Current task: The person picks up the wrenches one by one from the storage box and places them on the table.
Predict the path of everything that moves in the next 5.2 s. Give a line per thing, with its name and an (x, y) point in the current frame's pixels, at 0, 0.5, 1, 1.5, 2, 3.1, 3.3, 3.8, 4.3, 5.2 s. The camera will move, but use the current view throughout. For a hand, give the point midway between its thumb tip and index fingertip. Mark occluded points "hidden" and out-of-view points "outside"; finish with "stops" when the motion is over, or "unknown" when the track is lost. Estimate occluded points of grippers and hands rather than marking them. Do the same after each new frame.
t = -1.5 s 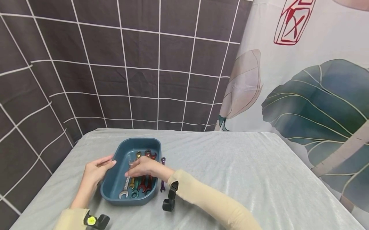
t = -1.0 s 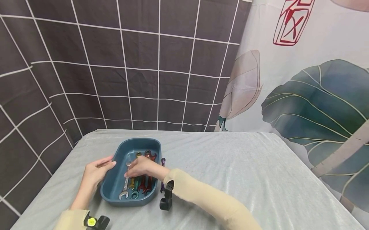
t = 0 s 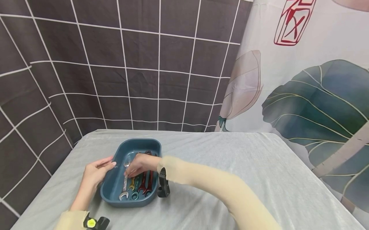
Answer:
silver open-end wrench: (126, 181) (125, 181) (125, 182) (124, 182) (123, 182) (123, 182) (123, 182) (123, 182) (128, 180) (132, 176)

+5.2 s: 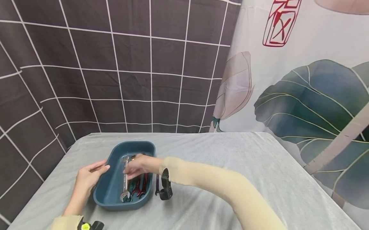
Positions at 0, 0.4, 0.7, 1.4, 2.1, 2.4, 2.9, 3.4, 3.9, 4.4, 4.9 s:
silver open-end wrench: (126, 178) (128, 173) (132, 170) (140, 166) (149, 163) (153, 163) (159, 164) (162, 166) (164, 172) (165, 174) (165, 174)
right hand: (125, 175) (128, 168) (132, 164) (140, 160) (149, 157) (154, 157) (159, 159) (162, 162) (165, 166) (166, 168) (166, 169)

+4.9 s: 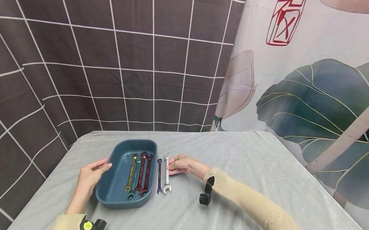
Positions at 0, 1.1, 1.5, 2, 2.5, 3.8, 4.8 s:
right hand: (168, 168) (167, 169) (168, 170) (168, 170) (171, 169) (168, 168) (162, 160)

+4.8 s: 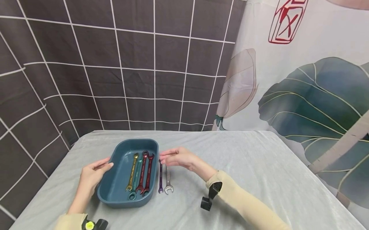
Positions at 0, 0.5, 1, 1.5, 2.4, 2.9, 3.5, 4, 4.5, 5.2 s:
right hand: (164, 159) (158, 159) (152, 158) (146, 158) (139, 162) (135, 163) (133, 165) stops

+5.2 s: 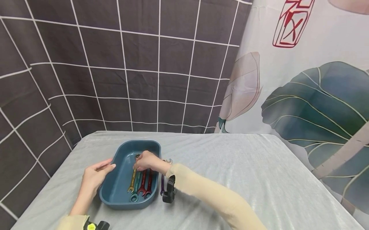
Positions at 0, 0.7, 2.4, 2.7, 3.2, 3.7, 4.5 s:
gold combination wrench: (134, 174) (134, 174) (129, 175) (128, 175) (127, 176) stops
right hand: (135, 167) (136, 170) (129, 171) stops

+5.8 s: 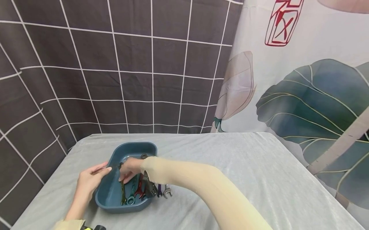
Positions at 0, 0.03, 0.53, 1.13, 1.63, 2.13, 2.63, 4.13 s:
gold combination wrench: (122, 184) (122, 184) (124, 182) (124, 180) (124, 177) (128, 174) (133, 170) (148, 167)
right hand: (121, 181) (121, 181) (122, 180) (121, 177) (122, 172) (126, 168) (132, 163) (147, 160)

